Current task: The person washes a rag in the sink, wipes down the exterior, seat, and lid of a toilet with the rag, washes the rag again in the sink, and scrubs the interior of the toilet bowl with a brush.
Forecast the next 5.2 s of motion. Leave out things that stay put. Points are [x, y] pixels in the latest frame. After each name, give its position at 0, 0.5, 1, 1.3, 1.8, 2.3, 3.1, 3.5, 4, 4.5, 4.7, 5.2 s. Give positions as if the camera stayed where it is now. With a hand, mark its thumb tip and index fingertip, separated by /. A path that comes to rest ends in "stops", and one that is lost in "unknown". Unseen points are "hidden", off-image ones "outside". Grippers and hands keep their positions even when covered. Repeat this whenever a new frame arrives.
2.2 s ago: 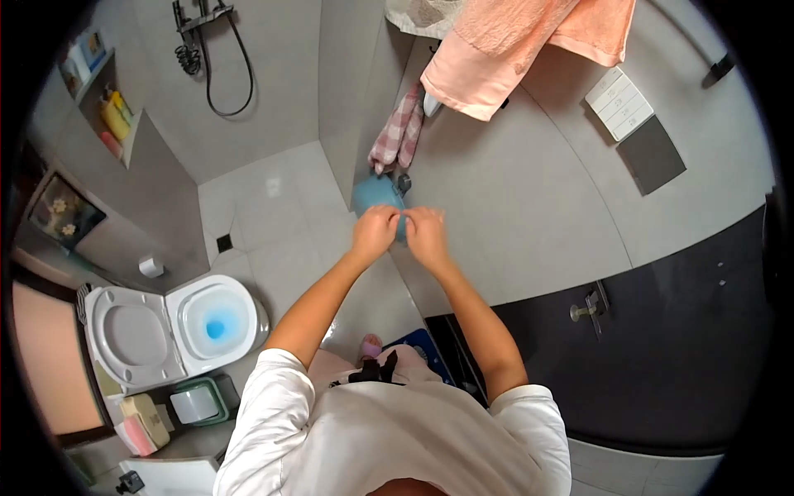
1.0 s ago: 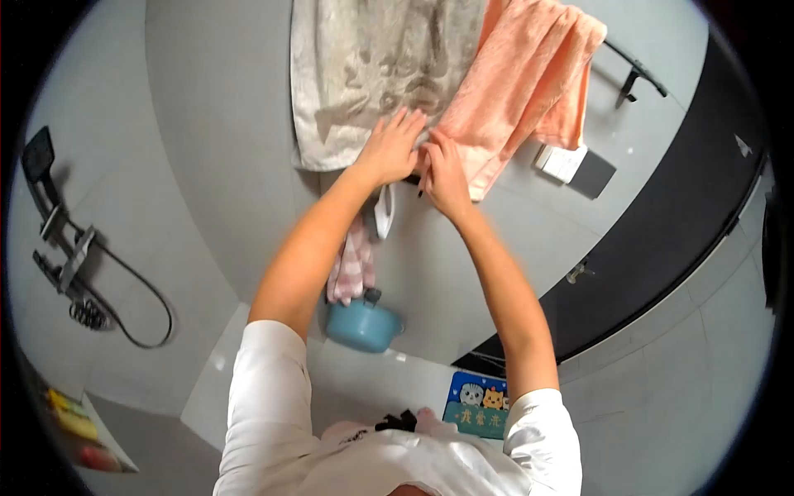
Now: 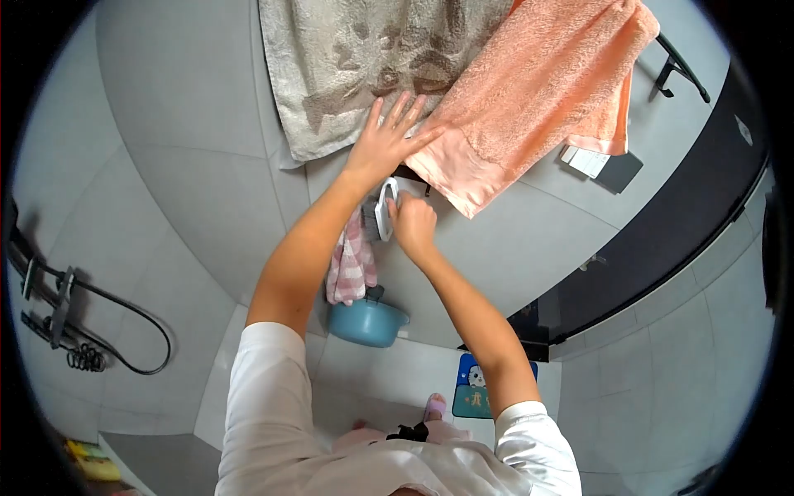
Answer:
white scrub brush with dark bristles: [385, 208] [386, 203] [349, 293] [334, 418] [392, 495] [378, 495] [369, 491] outside outside outside outside outside
right hand: [391, 202]/[403, 205] [398, 192]/[406, 197] [356, 287]/[360, 282] [338, 421]/[332, 417] outside outside outside outside outside outside outside outside

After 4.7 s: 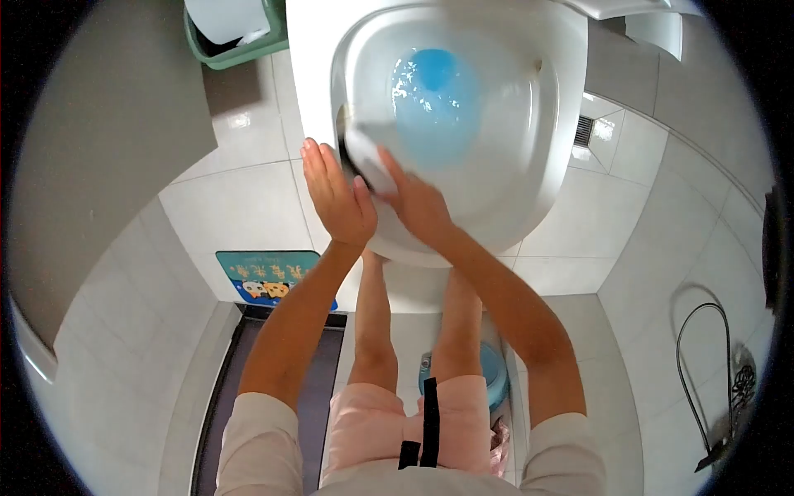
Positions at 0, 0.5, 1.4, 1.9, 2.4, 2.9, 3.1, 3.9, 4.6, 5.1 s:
white scrub brush with dark bristles: [365, 157] [365, 163] [431, 188] [476, 129] [447, 159] [417, 231] [482, 206] [410, 225] [385, 119] [383, 45]
right hand: [385, 207]/[386, 161] [384, 208]/[378, 158] [444, 213]/[444, 169] [480, 161]/[473, 116] [475, 140]/[457, 96] [431, 252]/[426, 202] [504, 228]/[481, 184] [435, 230]/[407, 205] [370, 141]/[401, 137] [355, 65]/[391, 54]

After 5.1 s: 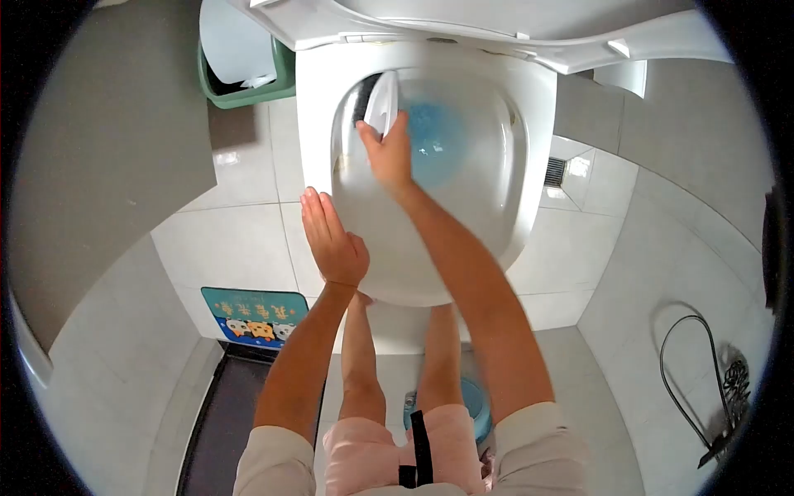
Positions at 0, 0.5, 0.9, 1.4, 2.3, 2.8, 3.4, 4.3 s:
white scrub brush with dark bristles: [378, 103] [372, 111] [387, 126] [372, 162] [461, 109] [460, 211] [463, 138] [434, 96]
right hand: [353, 121]/[384, 112] [351, 132]/[377, 132] [370, 124]/[384, 131] [358, 166]/[385, 158] [495, 139]/[482, 110] [471, 215]/[466, 199] [478, 153]/[476, 148] [434, 79]/[423, 88]

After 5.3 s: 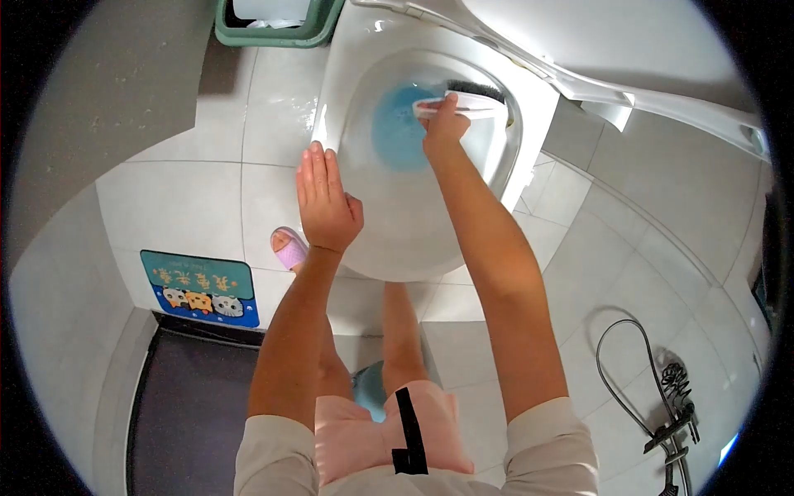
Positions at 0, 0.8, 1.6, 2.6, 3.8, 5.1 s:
white scrub brush with dark bristles: [464, 104] [370, 116] [446, 152] [447, 191] [485, 111] [502, 156]
left hand: [341, 196]/[329, 150] [343, 197]/[331, 152] [339, 195]/[327, 150] [337, 195]/[327, 151] [337, 197]/[328, 152] [501, 171]/[493, 138]
right hand: [449, 91]/[441, 100] [379, 145]/[393, 136] [459, 161]/[456, 153] [445, 216]/[446, 211] [501, 152]/[498, 141] [508, 246]/[501, 239]

